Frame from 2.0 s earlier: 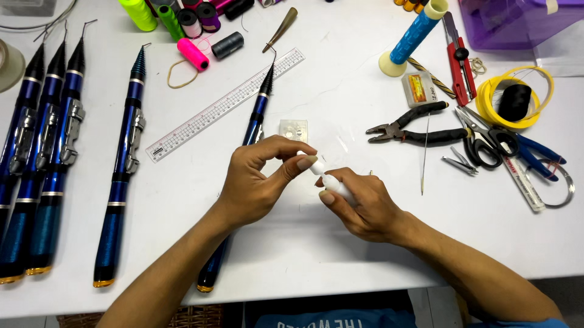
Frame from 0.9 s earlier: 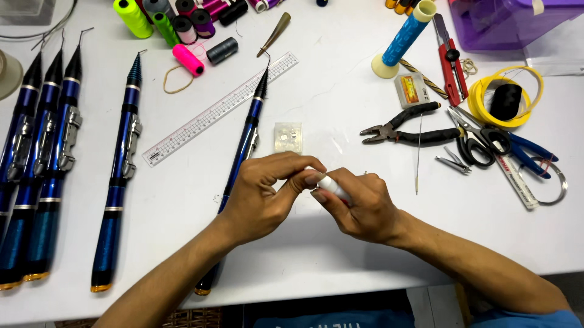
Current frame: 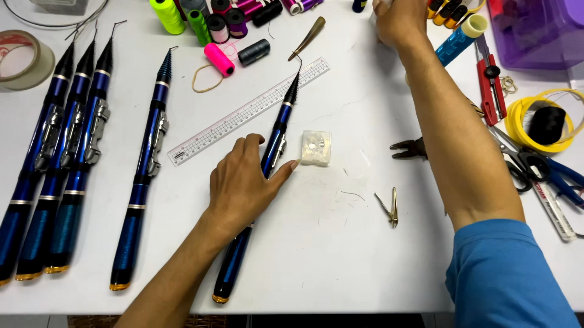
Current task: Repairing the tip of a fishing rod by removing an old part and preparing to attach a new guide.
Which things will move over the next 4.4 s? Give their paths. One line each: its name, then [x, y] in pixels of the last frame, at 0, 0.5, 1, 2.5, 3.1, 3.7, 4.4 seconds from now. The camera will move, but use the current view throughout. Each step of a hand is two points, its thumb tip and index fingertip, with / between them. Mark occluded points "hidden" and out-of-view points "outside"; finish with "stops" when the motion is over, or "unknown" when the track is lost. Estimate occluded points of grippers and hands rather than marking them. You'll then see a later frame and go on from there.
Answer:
white glue bottle: [381, 7] [382, 6] [394, 14] stops
blue telescopic fishing rod: [260, 180] [263, 181] [277, 167] [384, 238] [374, 239] [357, 230] [355, 226]
left hand: [293, 163]/[261, 144] [281, 162]/[266, 146] [289, 154]/[280, 136] [377, 236]/[355, 186] [375, 238]/[358, 192] [366, 234]/[346, 210] [350, 219]/[348, 203]
right hand: [392, 9]/[382, 12] [367, 4]/outside [384, 91]/[397, 74] [424, 209]/[423, 218] [423, 211]/[421, 214] [421, 211]/[418, 212] [418, 210]/[415, 215]

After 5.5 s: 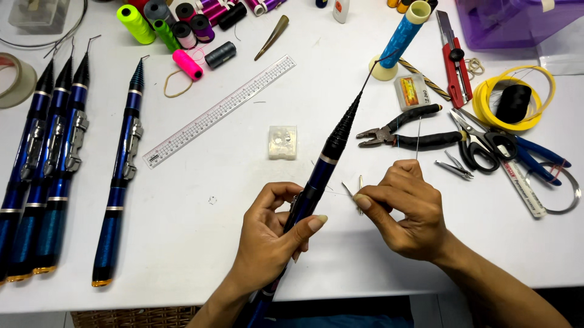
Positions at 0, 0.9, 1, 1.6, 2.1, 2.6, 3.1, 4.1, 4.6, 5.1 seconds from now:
blue telescopic fishing rod: [297, 217] [304, 212] [305, 213] [303, 210] [307, 205] [302, 210] [302, 208] [305, 201] [305, 199] [273, 196]
left hand: [320, 219]/[302, 194] [309, 211]/[317, 199] [308, 211]/[320, 196] [316, 215]/[314, 198] [309, 209]/[321, 209] [328, 221]/[304, 204] [322, 216]/[314, 195] [309, 198]/[316, 205] [315, 180]/[320, 211] [277, 179]/[291, 210]
right hand: [357, 198]/[360, 202] [356, 202]/[359, 204] [357, 201]/[360, 205] [357, 201]/[359, 204] [357, 201]/[359, 204] [355, 198]/[356, 203] [354, 197]/[357, 201] [353, 193]/[357, 202] [352, 192]/[355, 200] [373, 63]/outside

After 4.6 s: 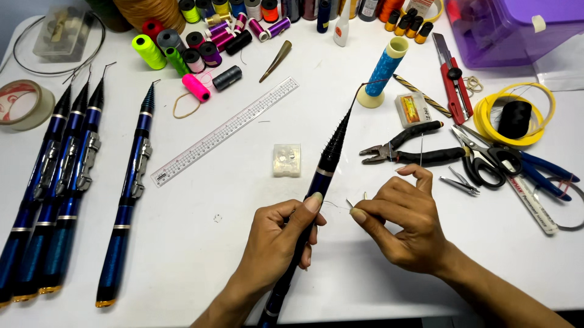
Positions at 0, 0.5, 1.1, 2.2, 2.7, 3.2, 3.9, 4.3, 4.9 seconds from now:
blue telescopic fishing rod: [308, 219] [276, 216] [271, 203] [277, 175] [233, 178] [182, 194] [285, 214] [281, 211] [290, 216]
tall blue thread spool: [383, 72] [383, 72] [394, 51] [397, 47] stops
left hand: [318, 199]/[323, 230] [280, 198]/[294, 230] [276, 175]/[290, 209] [283, 139]/[300, 172] [230, 139]/[257, 170] [171, 160]/[204, 189] [287, 191]/[305, 228] [286, 188]/[301, 219] [320, 226]/[287, 208]
right hand: [355, 211]/[358, 219] [371, 86]/[409, 20] [389, 52]/[408, 6] unknown

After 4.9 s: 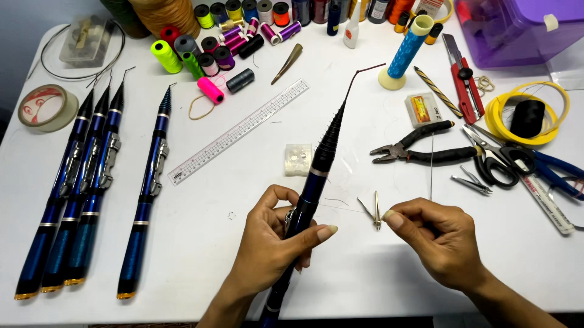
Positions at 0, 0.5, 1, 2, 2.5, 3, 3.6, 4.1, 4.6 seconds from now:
blue telescopic fishing rod: [302, 219] [310, 221] [302, 218] [303, 219] [307, 219] [313, 218] [317, 225] [313, 218] [310, 217]
left hand: [331, 229]/[299, 210] [321, 221]/[323, 221] [327, 221]/[308, 217] [331, 232]/[312, 223] [327, 233]/[309, 209] [312, 214]/[324, 216] [316, 216]/[324, 217] [317, 216]/[314, 209] [316, 219]/[314, 208]

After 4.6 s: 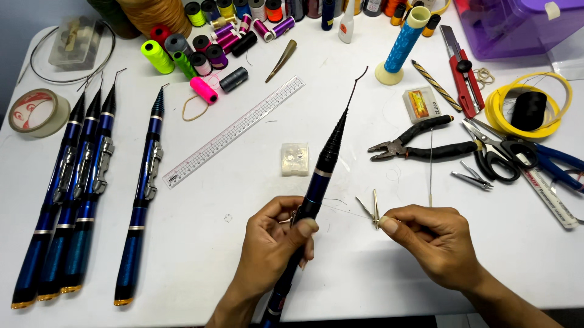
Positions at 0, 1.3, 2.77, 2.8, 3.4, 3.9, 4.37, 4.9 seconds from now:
blue telescopic fishing rod: [306, 219] [306, 222] [321, 229] [321, 229] [323, 231] stops
thin thread strand: [350, 212] [350, 213] [352, 222] stops
left hand: [311, 221]/[310, 209] [330, 243]/[308, 220] [329, 232]/[331, 216] [332, 235]/[329, 217] [334, 230]/[339, 225] [332, 231]/[340, 226] [348, 235]/[346, 232] [356, 232]/[332, 249]
right hand: [387, 226]/[383, 230] [383, 226]/[379, 232] [374, 229]/[369, 232] [373, 229]/[369, 233] [367, 232]/[364, 239] [370, 233]/[368, 239] [366, 232]/[361, 237] [362, 232]/[356, 236]

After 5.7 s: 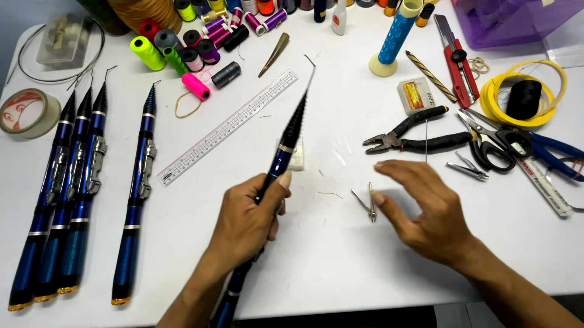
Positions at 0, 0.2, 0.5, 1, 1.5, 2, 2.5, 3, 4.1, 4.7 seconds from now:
blue telescopic fishing rod: [268, 190] [246, 175] [223, 158] [222, 168] [227, 175] [239, 178] [246, 183] [258, 192] [260, 193] [242, 183]
long thin metal needle: [426, 146] [426, 146] [417, 148] [306, 154] [238, 150] [245, 148] [244, 147] [190, 155] [184, 156] [263, 129]
left hand: [288, 177]/[286, 203] [264, 157]/[267, 185] [240, 138]/[243, 168] [239, 148]/[241, 177] [237, 162]/[238, 189] [247, 168]/[245, 195] [254, 172]/[251, 199] [271, 185]/[250, 208] [274, 187]/[255, 208] [256, 176]/[237, 202]
right hand: [376, 196]/[377, 173] [408, 167]/[418, 158] [414, 171]/[434, 174] [372, 175]/[373, 174] [334, 161]/[335, 166] [335, 162]/[336, 167] [335, 162]/[336, 167] [324, 193]/[323, 191] [318, 192]/[319, 191] [371, 152]/[375, 158]

